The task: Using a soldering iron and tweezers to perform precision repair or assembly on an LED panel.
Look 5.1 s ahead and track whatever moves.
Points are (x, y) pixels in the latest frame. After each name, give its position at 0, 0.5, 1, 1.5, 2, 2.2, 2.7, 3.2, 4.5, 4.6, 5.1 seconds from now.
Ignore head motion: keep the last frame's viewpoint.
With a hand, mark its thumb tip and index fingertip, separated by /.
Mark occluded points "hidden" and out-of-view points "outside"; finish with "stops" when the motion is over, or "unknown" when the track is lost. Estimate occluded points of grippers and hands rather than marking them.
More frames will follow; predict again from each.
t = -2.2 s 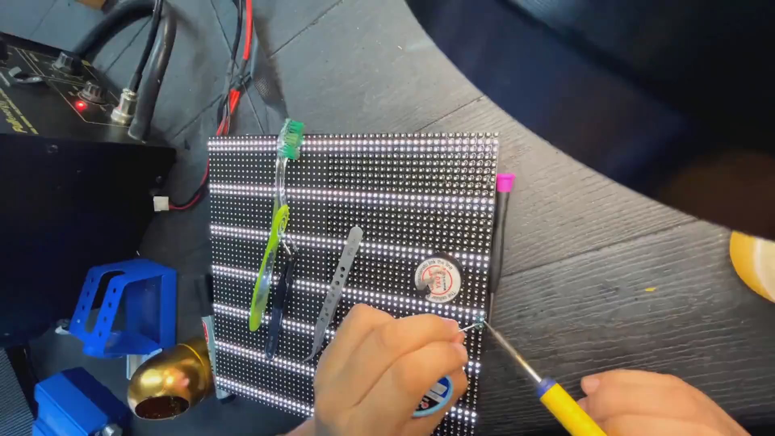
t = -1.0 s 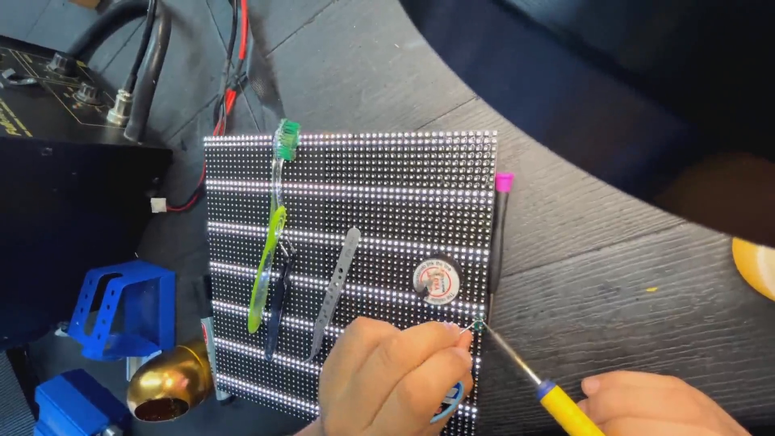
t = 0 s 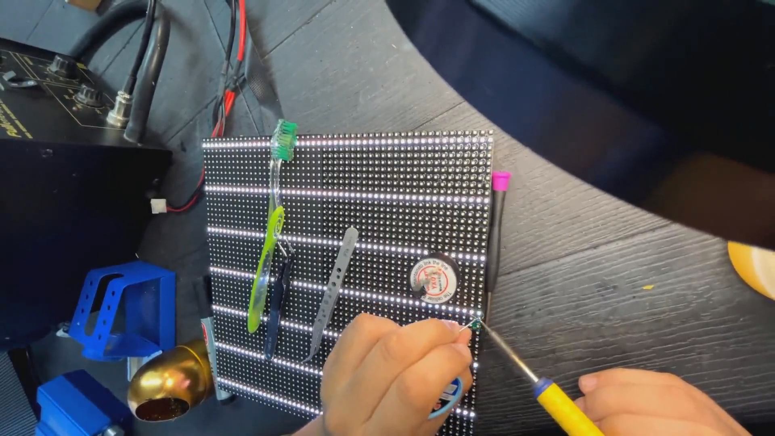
small blue spool of solder wire: (442, 395) (429, 396) (428, 394) (427, 391) (427, 391) (427, 390) (428, 392) (429, 392) (416, 386) (418, 386) (422, 383)
left hand: (462, 335)/(467, 352) (444, 332)/(464, 323) (446, 328)/(466, 311) (446, 331)/(463, 309) (447, 330)/(463, 308) (444, 330)/(465, 310) (447, 330)/(465, 309) (447, 336)/(466, 312) (466, 336)/(439, 350) (469, 333)/(442, 348) (465, 329)/(445, 344)
right hand: outside outside outside/(593, 435) outside outside outside outside outside/(592, 428) outside stops

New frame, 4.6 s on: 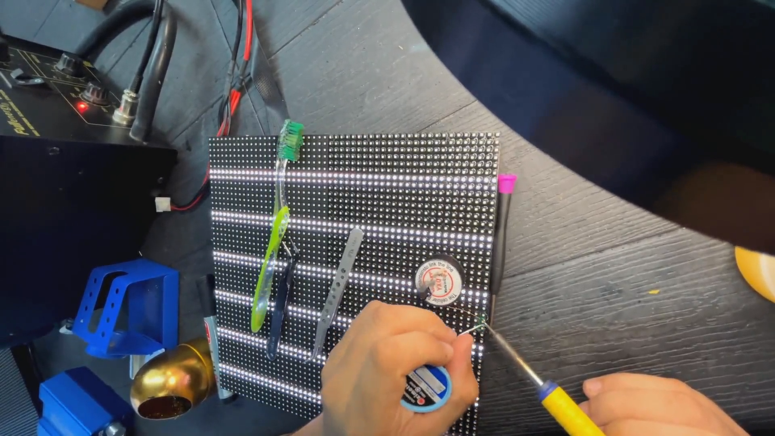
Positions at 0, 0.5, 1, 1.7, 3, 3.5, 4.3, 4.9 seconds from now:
left hand: (476, 335)/(449, 350) (472, 331)/(452, 346) (472, 331)/(452, 346) (471, 330)/(451, 345) (449, 340)/(472, 318) stops

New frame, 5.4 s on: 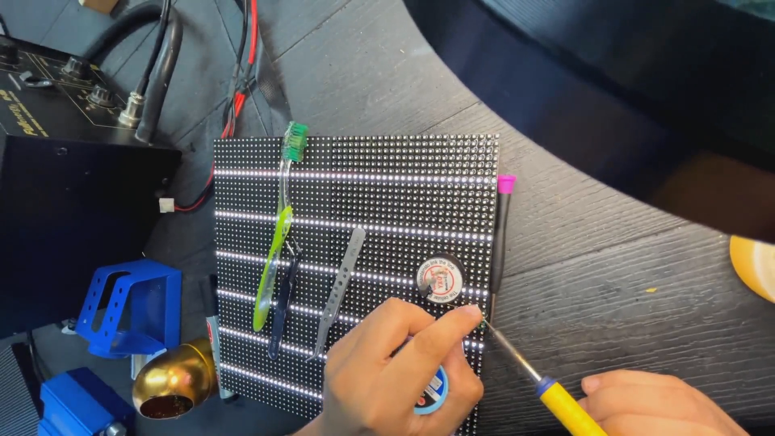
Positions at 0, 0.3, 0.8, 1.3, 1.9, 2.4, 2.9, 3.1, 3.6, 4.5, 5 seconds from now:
left hand: (448, 333)/(470, 310) (456, 333)/(455, 325) (462, 323)/(455, 331) (463, 325)/(456, 332) (460, 326)/(456, 327) (458, 332)/(462, 332) stops

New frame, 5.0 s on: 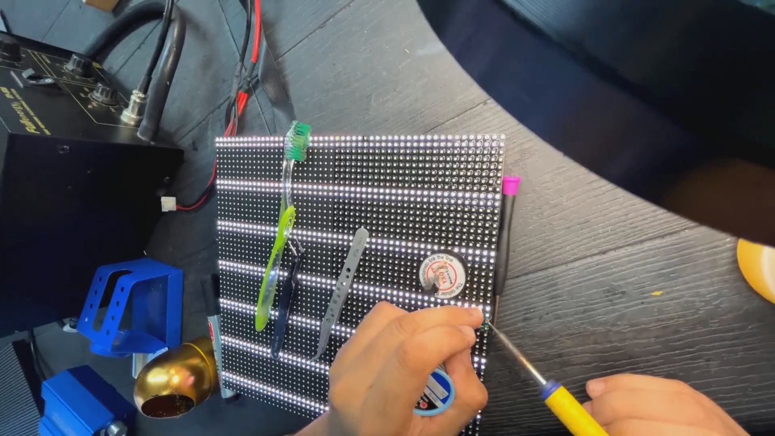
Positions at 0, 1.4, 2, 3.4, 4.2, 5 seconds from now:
soldering iron with yellow and blue handle: (563, 403) (563, 403) (565, 406) (572, 412) (523, 396) outside
small blue spool of solder wire: (432, 391) (432, 394) (433, 396) (432, 396) outside outside
left hand: (461, 336)/(467, 334) (461, 341)/(467, 339) (460, 340)/(467, 343) (461, 342)/(466, 340) outside outside
right hand: outside outside outside outside outside/(526, 405) outside

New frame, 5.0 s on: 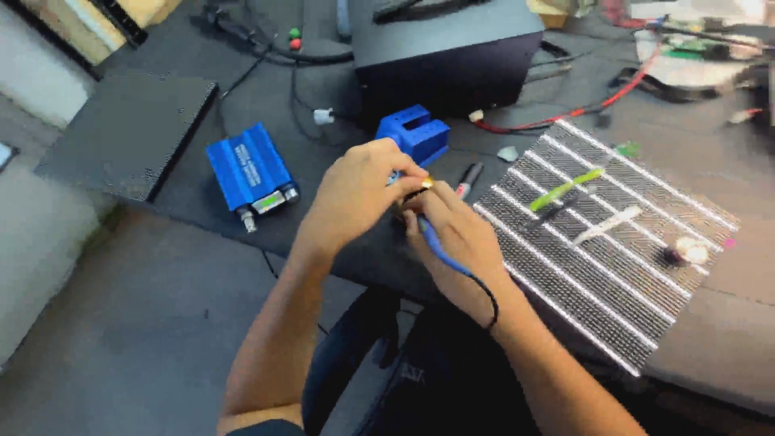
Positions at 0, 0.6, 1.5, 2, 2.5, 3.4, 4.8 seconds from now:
soldering iron with yellow and blue handle: (426, 230) outside (755, 349) (739, 351) (734, 353) (729, 352) (721, 360)
small blue spool of solder wire: (514, 173) (517, 180) (745, 251) (738, 253) (725, 254) stops
left hand: (421, 179)/(423, 178) (560, 179)/(537, 186) (755, 250)/(770, 250) (748, 257)/(759, 252) (738, 260)/(745, 251) stops
right hand: (408, 217)/(407, 215) outside outside outside outside/(774, 394) outside/(769, 390) (773, 388)/(755, 396)

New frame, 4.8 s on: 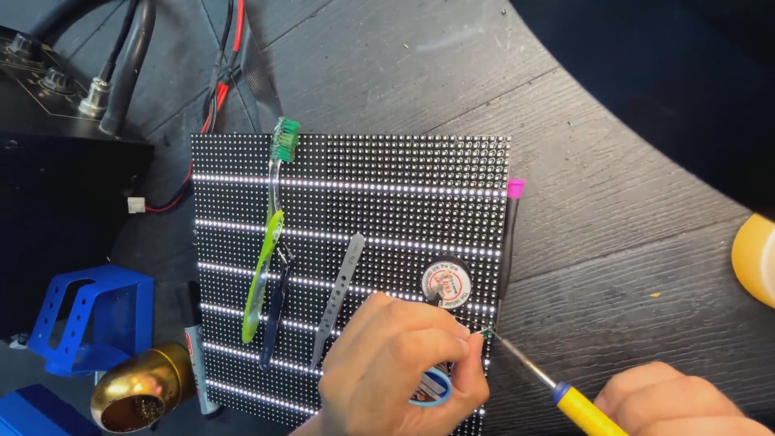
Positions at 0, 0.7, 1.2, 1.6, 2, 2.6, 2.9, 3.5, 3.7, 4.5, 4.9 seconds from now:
small blue spool of solder wire: (429, 386) (431, 385) (430, 386) (433, 386) (433, 387) (431, 395) (433, 415) (435, 408) (436, 404) stops
left hand: (476, 328)/(461, 348) (476, 327)/(462, 346) (477, 328)/(464, 347) (476, 328)/(466, 347) (477, 329)/(467, 349) (477, 332)/(466, 351) (479, 349)/(486, 346) (470, 357)/(485, 320) (470, 357)/(486, 318) (472, 351)/(484, 319) (470, 350)/(482, 320)

